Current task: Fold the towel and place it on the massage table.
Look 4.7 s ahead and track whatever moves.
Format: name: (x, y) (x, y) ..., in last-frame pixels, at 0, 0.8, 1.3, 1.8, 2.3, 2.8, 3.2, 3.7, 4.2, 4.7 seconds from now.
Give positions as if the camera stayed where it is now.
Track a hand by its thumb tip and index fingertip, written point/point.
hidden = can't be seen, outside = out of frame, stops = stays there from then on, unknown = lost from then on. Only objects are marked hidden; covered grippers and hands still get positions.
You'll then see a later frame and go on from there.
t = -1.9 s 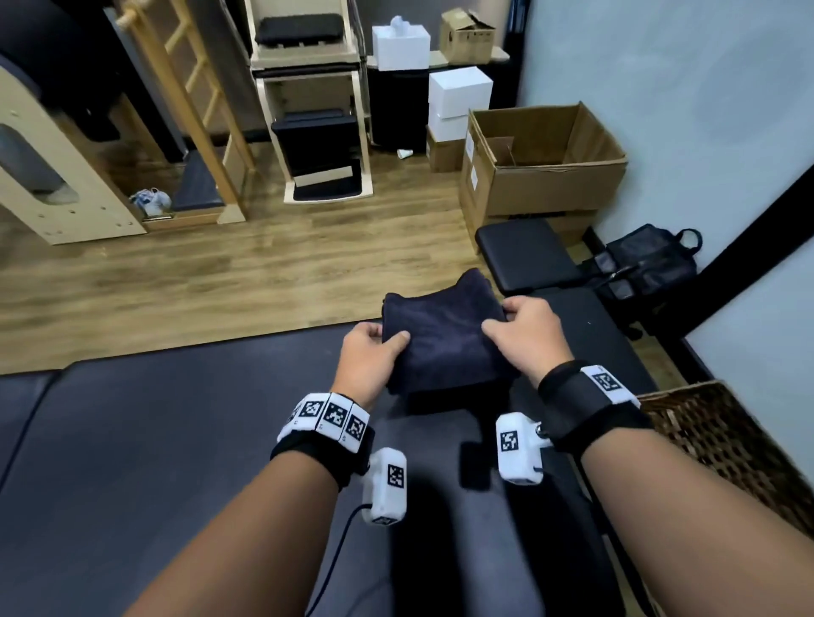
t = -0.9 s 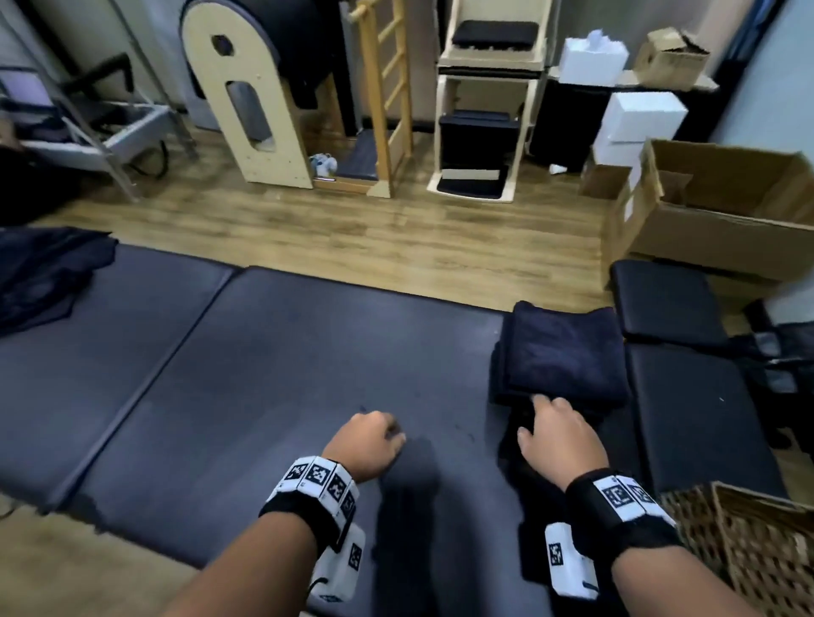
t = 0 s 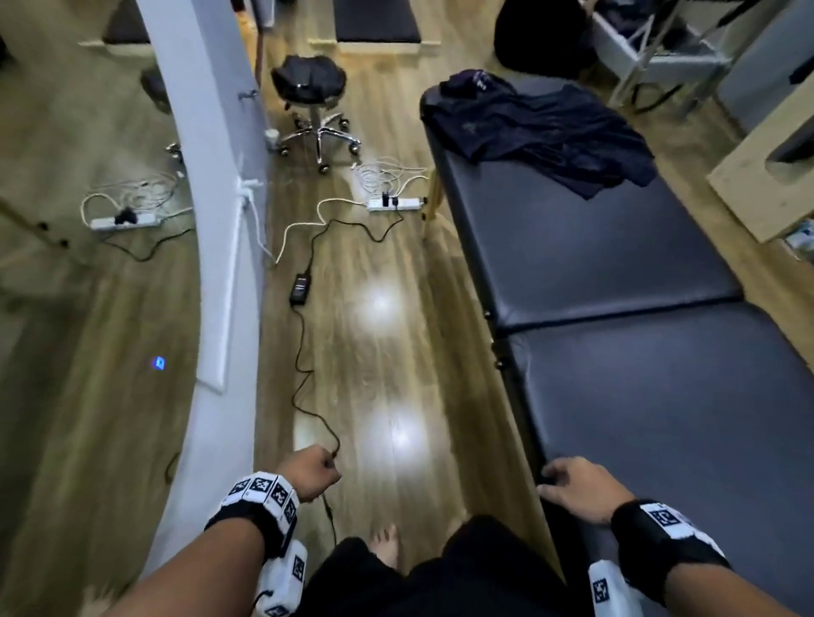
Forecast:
dark navy towel with white logo: (549, 137) (549, 137) (549, 137) (536, 147) (532, 144) (526, 137) (558, 130) (583, 174) (617, 287) (606, 297)
left hand: (336, 474)/(328, 488) (285, 290)/(282, 299) (309, 196)/(304, 205) (380, 120)/(379, 125) (438, 106)/(443, 106) (481, 60)/(490, 56) (515, 70)/(516, 70) (525, 94)/(536, 96) (632, 161)/(619, 158) (656, 137)/(653, 143)
right hand: (534, 493)/(541, 482) (435, 290)/(444, 300) (431, 199)/(438, 207) (470, 119)/(475, 121) (450, 113)/(451, 114) (522, 45)/(517, 47) (525, 53)/(526, 37) (599, 113)/(595, 110) (730, 294)/(722, 300) (687, 292)/(683, 284)

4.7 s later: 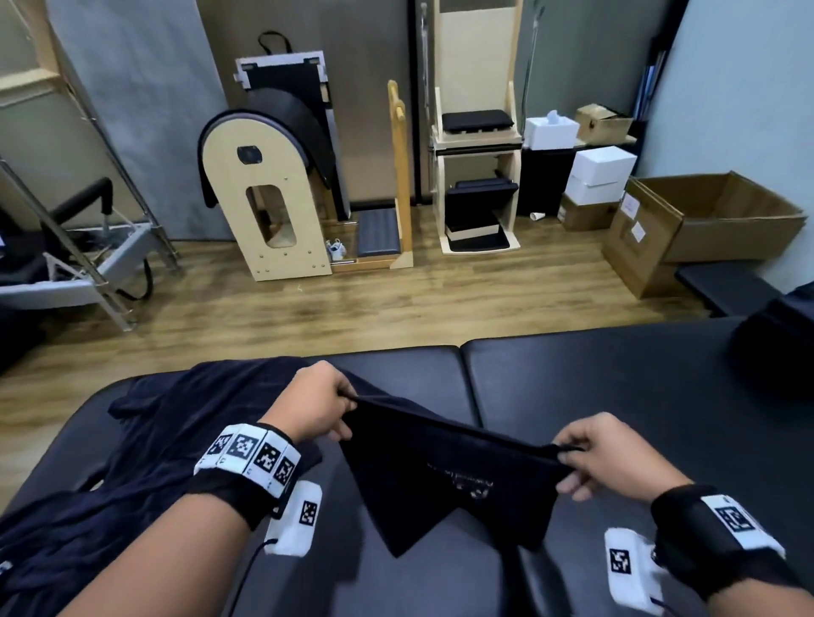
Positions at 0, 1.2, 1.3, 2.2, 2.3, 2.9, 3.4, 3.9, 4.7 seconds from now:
dark navy towel with white logo: (452, 471) (516, 388) (519, 411) (539, 475) (523, 449) (504, 421) (501, 431) (508, 422) (503, 284)
left hand: (347, 409)/(355, 414) (420, 419)/(426, 425) (441, 466)/(443, 476) (464, 445)/(463, 459) (453, 399)/(454, 407) (427, 332)/(426, 337) (437, 345)/(435, 348) (430, 335)/(430, 337) (432, 305)/(437, 307)
right hand: (570, 460)/(560, 460) (672, 428)/(662, 420) (691, 486)/(690, 490) (675, 458)/(675, 474) (634, 407)/(628, 413) (545, 327)/(542, 330) (526, 344)/(523, 344) (559, 339)/(561, 338) (631, 286)/(623, 283)

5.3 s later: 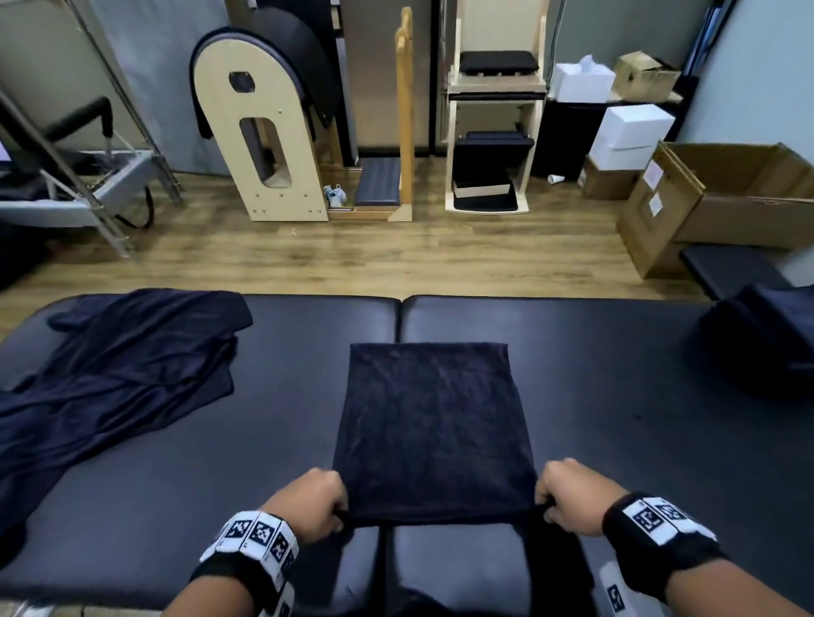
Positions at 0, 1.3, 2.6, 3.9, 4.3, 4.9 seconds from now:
dark navy towel with white logo: (435, 433) (440, 411) (503, 421) (561, 434) (766, 456) outside
left hand: (333, 533)/(339, 521) (380, 405)/(374, 385) (451, 466)/(454, 453) (541, 431)/(517, 430) (721, 454)/(711, 445) outside
right hand: (554, 518)/(550, 518) (481, 426)/(488, 399) (535, 484)/(532, 472) (598, 432)/(601, 433) (799, 460)/(803, 458) outside

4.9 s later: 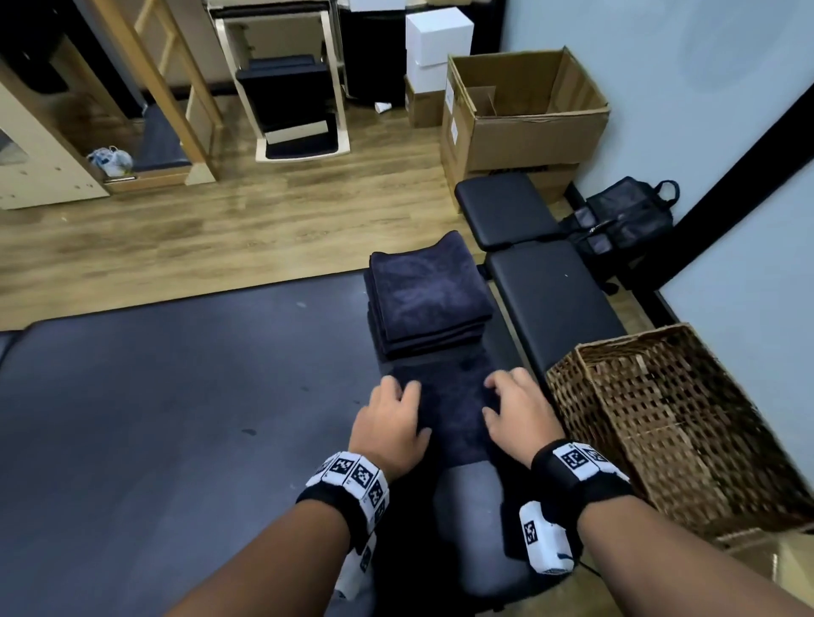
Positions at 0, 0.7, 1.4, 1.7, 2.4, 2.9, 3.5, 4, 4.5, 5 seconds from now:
left hand: (426, 432)/(410, 390) (327, 495)/(319, 473) outside outside outside outside outside outside outside outside
right hand: (488, 409)/(490, 382) (409, 444)/(400, 423) outside outside outside outside outside outside outside outside

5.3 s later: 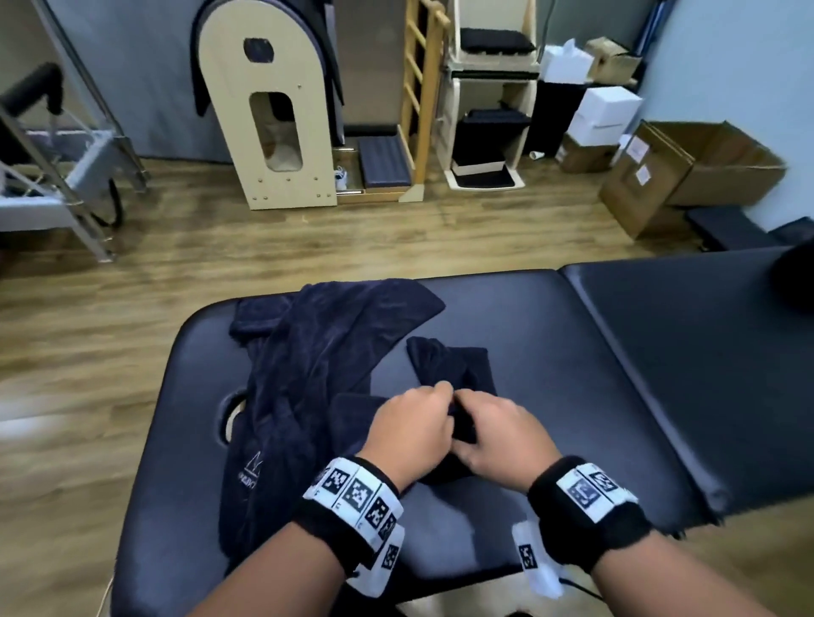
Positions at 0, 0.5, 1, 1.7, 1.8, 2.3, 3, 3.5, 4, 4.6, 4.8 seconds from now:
dark navy towel with white logo: (443, 394) (533, 420) (574, 426) (602, 411) (615, 406) (726, 333) (676, 302) (749, 83) (768, 279) outside outside
left hand: (441, 412)/(442, 406) (562, 421)/(569, 419) (679, 411)/(674, 416) (601, 345)/(608, 350) (620, 333)/(619, 336) (752, 275)/(769, 282) (683, 189)/(676, 196) outside (781, 307)/(771, 317) outside outside
right hand: (454, 441)/(456, 417) (636, 425)/(641, 430) (714, 419)/(695, 402) (783, 347)/(758, 337) (794, 340)/(777, 331) outside outside outside outside outside outside

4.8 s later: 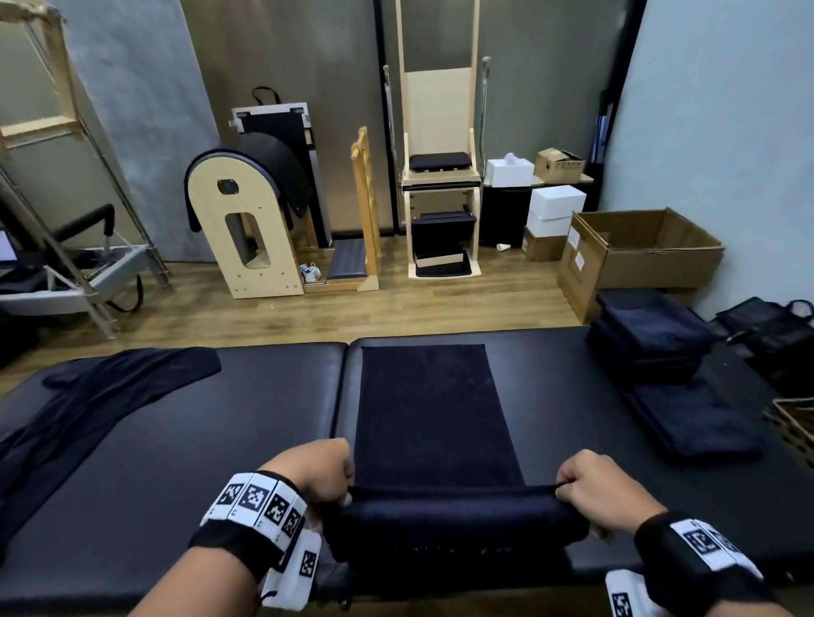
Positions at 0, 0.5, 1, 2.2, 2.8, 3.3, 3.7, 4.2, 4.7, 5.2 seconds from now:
dark navy towel with white logo: (439, 452) (427, 414) (423, 391) (430, 393) (420, 288) (450, 402) (453, 432) (442, 429) (441, 435) (472, 466)
left hand: (342, 496)/(331, 493) (352, 371)/(349, 377) (362, 337)/(360, 339) (367, 336)/(365, 331) (359, 301)/(362, 302) (385, 467)/(384, 457) (385, 442)/(385, 440) (375, 409)/(375, 408) (372, 424)/(372, 414) (422, 532)/(407, 526)
right hand: (574, 494)/(573, 511) (523, 376)/(517, 381) (495, 328)/(489, 329) (486, 332)/(478, 338) (505, 293)/(496, 292) (546, 438)/(536, 445) (538, 415)/(531, 421) (502, 382)/(497, 383) (488, 430)/(484, 422) (486, 466)/(486, 462)

